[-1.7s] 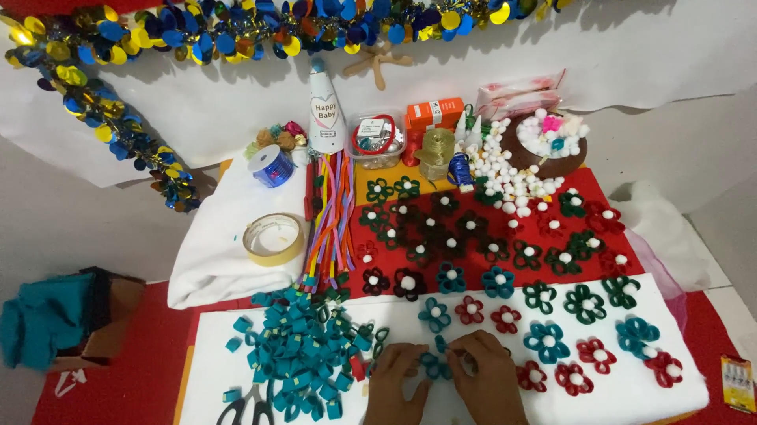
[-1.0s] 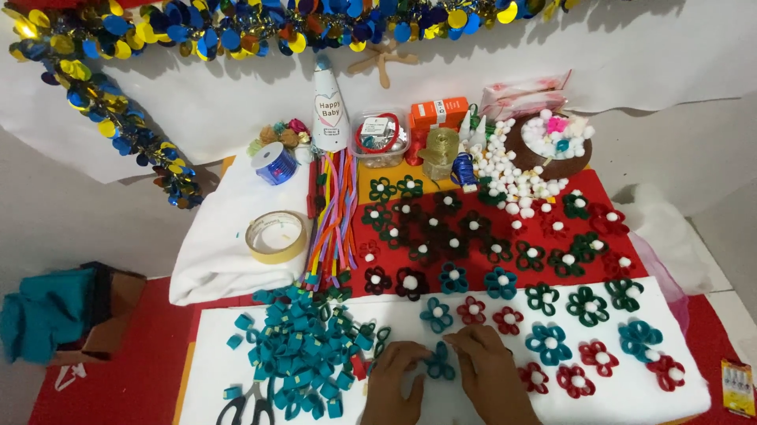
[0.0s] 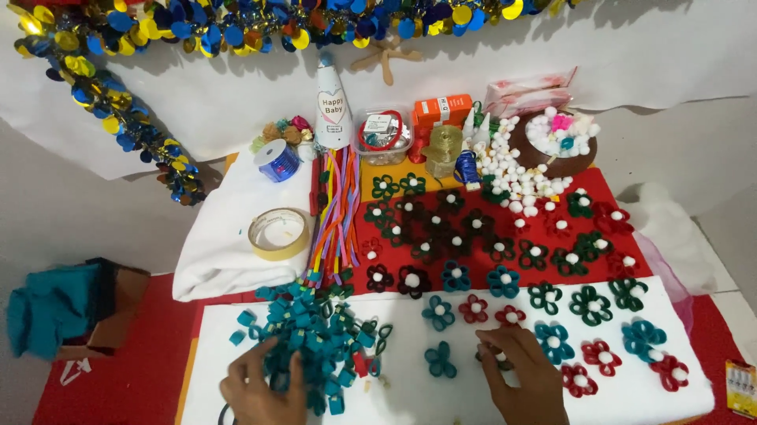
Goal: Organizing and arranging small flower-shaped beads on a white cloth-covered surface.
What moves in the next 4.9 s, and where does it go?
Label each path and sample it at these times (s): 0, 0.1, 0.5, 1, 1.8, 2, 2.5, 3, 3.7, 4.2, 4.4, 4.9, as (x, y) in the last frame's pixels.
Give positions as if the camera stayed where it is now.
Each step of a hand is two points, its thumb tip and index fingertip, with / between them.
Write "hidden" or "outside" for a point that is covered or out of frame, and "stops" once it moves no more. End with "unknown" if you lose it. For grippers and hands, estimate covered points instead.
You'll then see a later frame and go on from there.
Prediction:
teal felt petal loop: hidden hidden hidden (288, 329) (400, 372) (453, 343) (458, 351) (457, 357) (457, 360) (456, 362) hidden hidden
left hand: (298, 351)/(272, 340) (285, 348)/(254, 341) (283, 349)/(269, 333) (303, 319)/(298, 318) (391, 353)/(403, 357) (406, 362)/(414, 355) (444, 390)/(437, 342) (450, 388)/(442, 343) (448, 385)/(440, 343) (432, 388)/(434, 341) (432, 380)/(440, 342) (414, 373)/(425, 352)
right hand: (484, 349)/(480, 332) (484, 351)/(481, 334) (481, 358)/(478, 344) (480, 359)/(476, 345) (415, 367)/(411, 368) (464, 348)/(464, 343) (457, 361)/(468, 370) (468, 360)/(464, 357) (458, 365)/(460, 368) (458, 382)/(457, 340) (460, 380)/(450, 341) (501, 331)/(489, 299)

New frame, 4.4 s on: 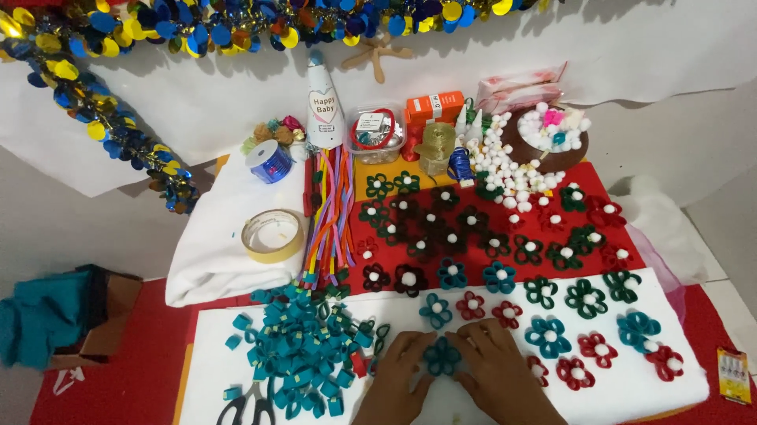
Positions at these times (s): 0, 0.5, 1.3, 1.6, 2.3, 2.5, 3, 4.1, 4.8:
white pom-pom: hidden hidden hidden (522, 134) (556, 122) (491, 255) (441, 356) stops
left hand: (430, 374)/(437, 336) (411, 368)/(422, 346) (418, 374)/(415, 364) (417, 373)/(411, 363) (416, 367)/(411, 355) (415, 367)/(410, 357) (415, 370)/(413, 361) (427, 382)/(434, 360) (443, 377)/(434, 346)
right hand: (457, 373)/(447, 335) (497, 324)/(484, 292) (526, 127)/(513, 113) (535, 137)/(535, 123) (569, 131)/(550, 119) (501, 266)/(485, 253) (441, 360)/(434, 360) (442, 362)/(438, 358) (466, 362)/(459, 350)

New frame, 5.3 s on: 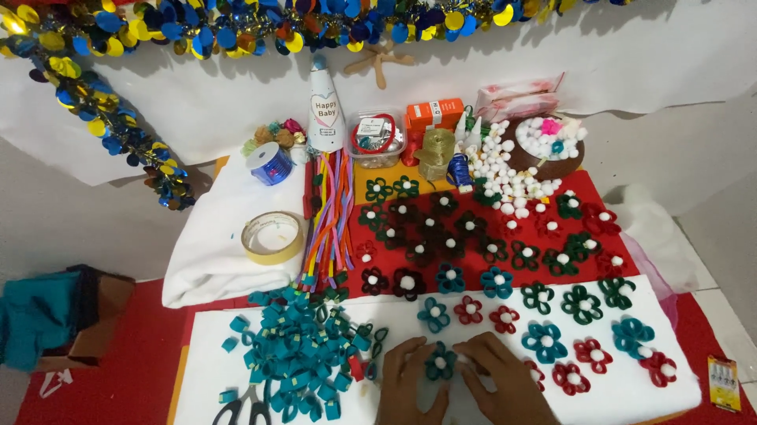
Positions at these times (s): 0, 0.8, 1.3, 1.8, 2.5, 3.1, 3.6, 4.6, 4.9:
teal felt flower: (440, 362) (440, 352) (394, 319) (394, 314) (390, 310) stops
white pom-pom: (440, 362) hidden hidden hidden (391, 314) (391, 314) hidden hidden hidden
left hand: (446, 380)/(435, 344) (437, 385)/(459, 359) (399, 336)/(413, 311) (400, 323)/(404, 295) (360, 359)/(357, 336) (368, 344)/(355, 328) (376, 348)/(374, 326) (378, 345)/(373, 331) (380, 340)/(374, 316)
right hand: (460, 365)/(454, 351) (559, 355)/(563, 339) (582, 356)/(589, 342) (587, 356)/(592, 343) (590, 356)/(596, 342) (594, 361)/(600, 343) (577, 368)/(581, 344) (396, 334)/(393, 333) (402, 340)/(399, 340)

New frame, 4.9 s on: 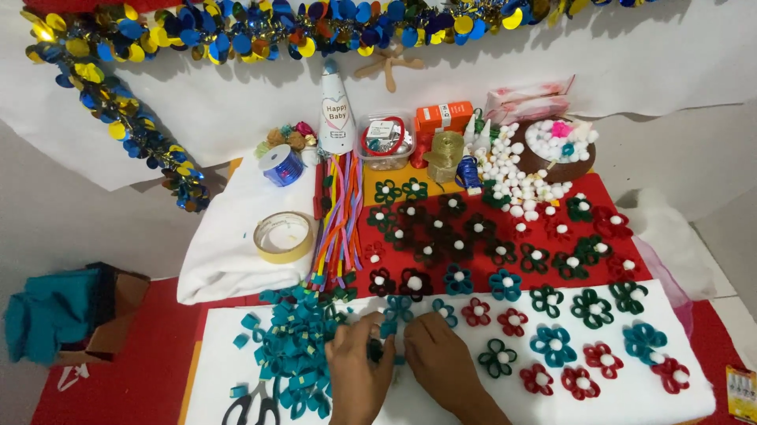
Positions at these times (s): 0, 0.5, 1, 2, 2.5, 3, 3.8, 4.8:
left hand: (389, 340)/(384, 315) (404, 335)/(395, 333) (404, 332)/(391, 322) (389, 316)/(393, 301) (391, 322)/(394, 298) (389, 333)/(395, 292) (396, 333)/(394, 292) (314, 331)/(296, 311)
right hand: (411, 340)/(408, 340) (444, 333)/(445, 330) (417, 313)/(413, 313) (409, 315)/(409, 309) (401, 311)/(393, 306) (408, 311)/(404, 300) (415, 322)/(414, 305) (477, 370)/(477, 354)

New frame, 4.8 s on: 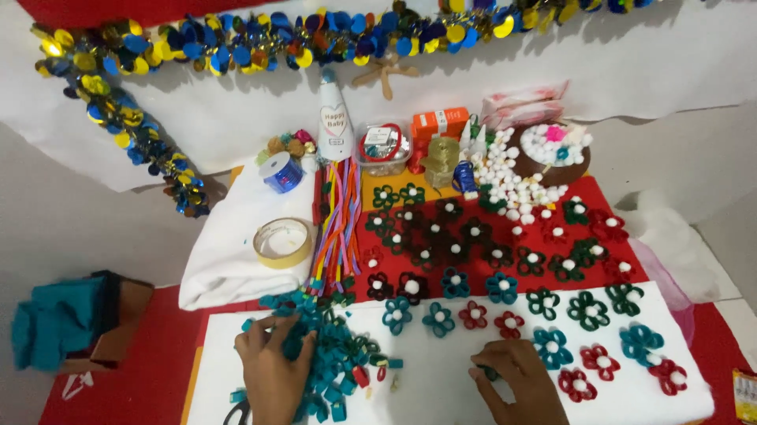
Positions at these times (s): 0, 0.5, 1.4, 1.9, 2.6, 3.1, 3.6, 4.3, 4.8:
teal felt petal loop: hidden (308, 322) (437, 369) stops
teal felt petal loop: hidden hidden hidden hidden hidden (294, 302) (325, 323) (434, 369) (442, 381)
left hand: (312, 335)/(294, 315) (304, 330)/(300, 316) (429, 377)/(428, 360) (414, 370)/(413, 342) (302, 305)/(287, 289) (303, 302)/(290, 291) (323, 334)/(323, 313) (416, 380)/(430, 362) (370, 370)/(368, 343)
right hand: (473, 373)/(473, 358) (484, 383)/(483, 369) (451, 371)/(442, 360) (453, 373)/(441, 357) (469, 387)/(466, 368) (469, 390)/(464, 374) (460, 388)/(455, 373) (445, 373)/(441, 367) (452, 377)/(450, 379)

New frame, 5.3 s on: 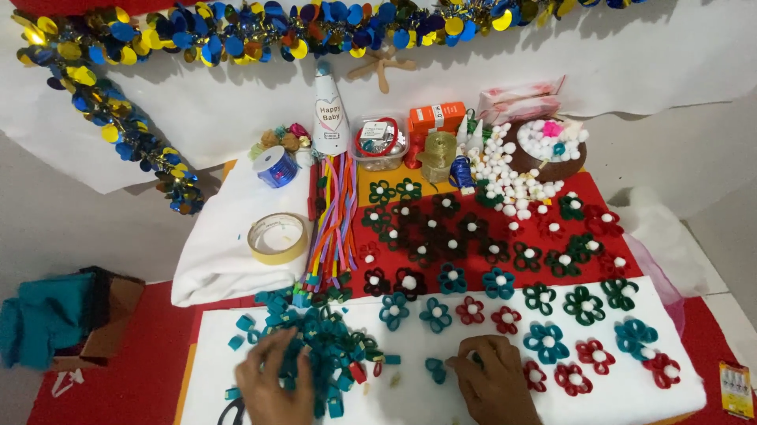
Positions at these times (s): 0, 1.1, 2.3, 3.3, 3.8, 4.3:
teal felt petal loop: hidden (319, 321) (442, 354) stops
left hand: (305, 350)/(290, 327) (315, 325)/(323, 323) (446, 383)/(431, 354) (415, 372)/(401, 346) (282, 313)/(271, 301) (285, 300)/(277, 288)
right hand: (463, 368)/(450, 364) (466, 379)/(461, 361) (452, 357)/(452, 356) (478, 361)/(484, 341) (499, 374)/(496, 361) (495, 378)/(492, 363)

